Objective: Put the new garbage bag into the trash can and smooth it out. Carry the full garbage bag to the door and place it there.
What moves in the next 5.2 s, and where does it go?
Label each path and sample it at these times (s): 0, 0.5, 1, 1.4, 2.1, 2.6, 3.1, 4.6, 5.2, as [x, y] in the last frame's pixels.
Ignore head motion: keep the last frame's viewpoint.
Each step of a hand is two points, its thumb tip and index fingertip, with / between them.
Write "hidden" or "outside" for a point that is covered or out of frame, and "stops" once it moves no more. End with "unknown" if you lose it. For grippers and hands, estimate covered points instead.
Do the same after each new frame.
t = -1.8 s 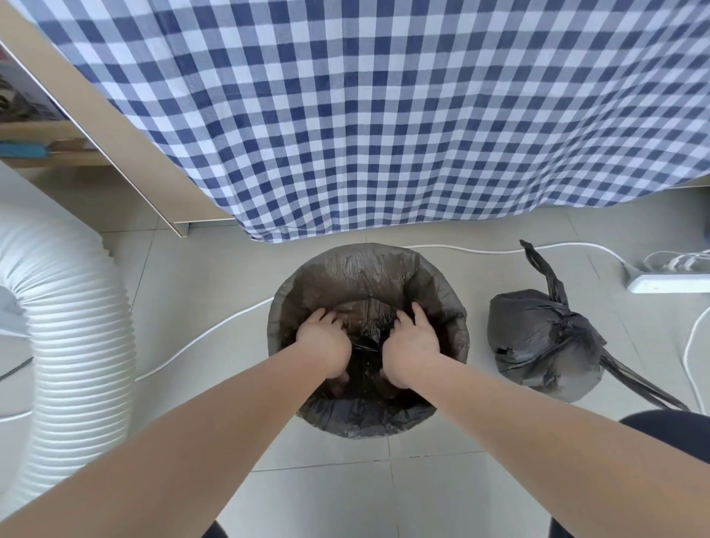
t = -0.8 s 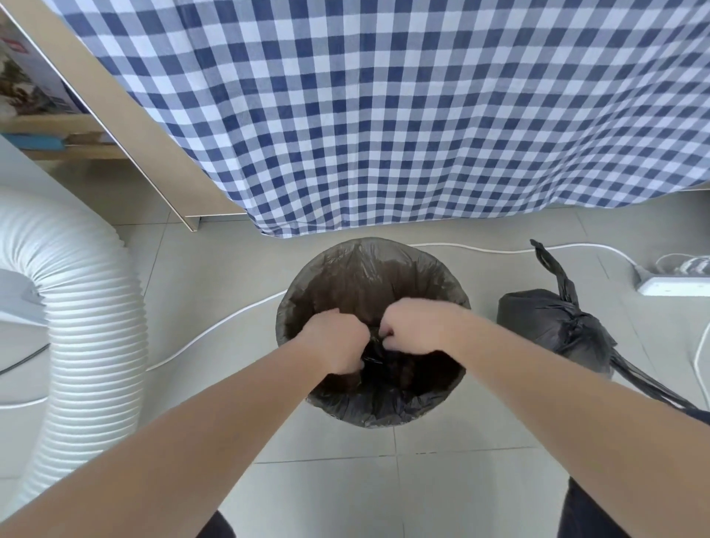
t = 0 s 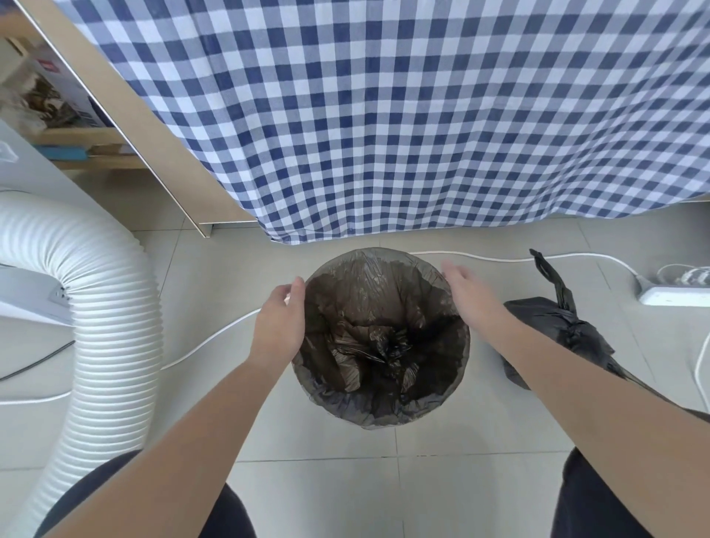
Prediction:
open black bin liner: [380, 336] [385, 327] [389, 328] [395, 328] [403, 313] stops
tied full black garbage bag: [558, 332] [558, 332] [558, 332] [558, 332] [558, 332] [558, 332] [572, 358] [625, 249] hidden
left hand: [297, 277]/[299, 291] [313, 296]/[320, 303] [299, 314]/[315, 313] [312, 311]/[313, 310] [461, 265]/[464, 239] [539, 289]/[565, 266] [556, 326]/[590, 301] [581, 222]/[590, 215] unknown
right hand: [448, 259]/[439, 282] [437, 292]/[451, 307] [471, 305]/[462, 309] [459, 299]/[459, 300] [568, 314]/[577, 299] [598, 335]/[622, 319] [575, 362]/[594, 341] [675, 235]/[682, 239] unknown

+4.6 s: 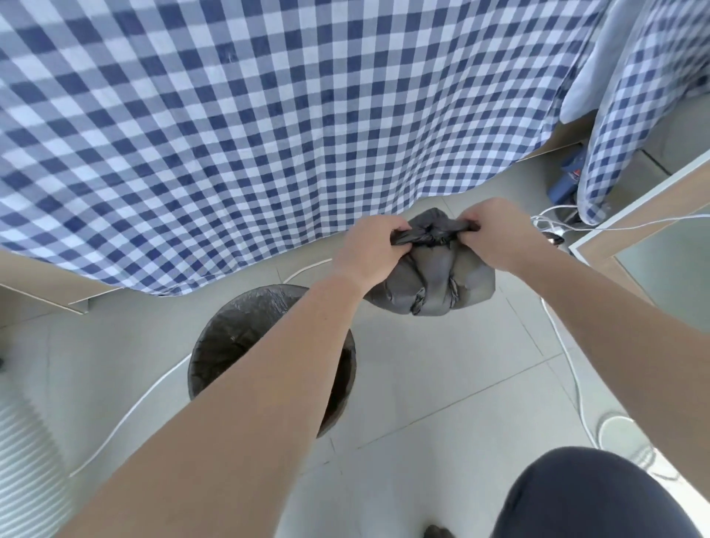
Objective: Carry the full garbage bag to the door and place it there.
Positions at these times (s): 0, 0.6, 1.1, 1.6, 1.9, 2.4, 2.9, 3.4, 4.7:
tied full black garbage bag: [433, 264] outside hidden hidden hidden hidden hidden hidden hidden
left hand: [405, 241]/[411, 233] outside unknown
right hand: [469, 237]/[470, 245] outside unknown

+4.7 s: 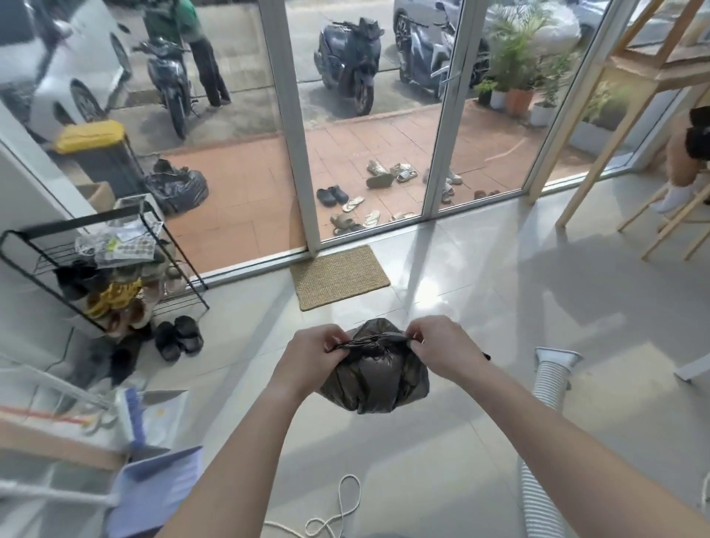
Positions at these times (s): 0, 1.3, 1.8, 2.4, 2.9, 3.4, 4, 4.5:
tied full black garbage bag: [376, 367] [301, 280] [247, 237] [225, 195] [233, 175] [225, 181] [238, 225] [254, 260]
left hand: [348, 352]/[351, 346] [276, 275]/[277, 273] [226, 235]/[227, 232] [208, 189]/[209, 187] [217, 173]/[218, 171] [213, 181]/[213, 179] [229, 228]/[228, 226] [244, 264]/[245, 262]
right hand: [414, 340]/[406, 342] [319, 251]/[316, 255] [267, 213]/[264, 216] [245, 179]/[243, 182] [248, 162]/[247, 165] [240, 169]/[238, 172] [250, 216]/[248, 218] [263, 253]/[261, 254]

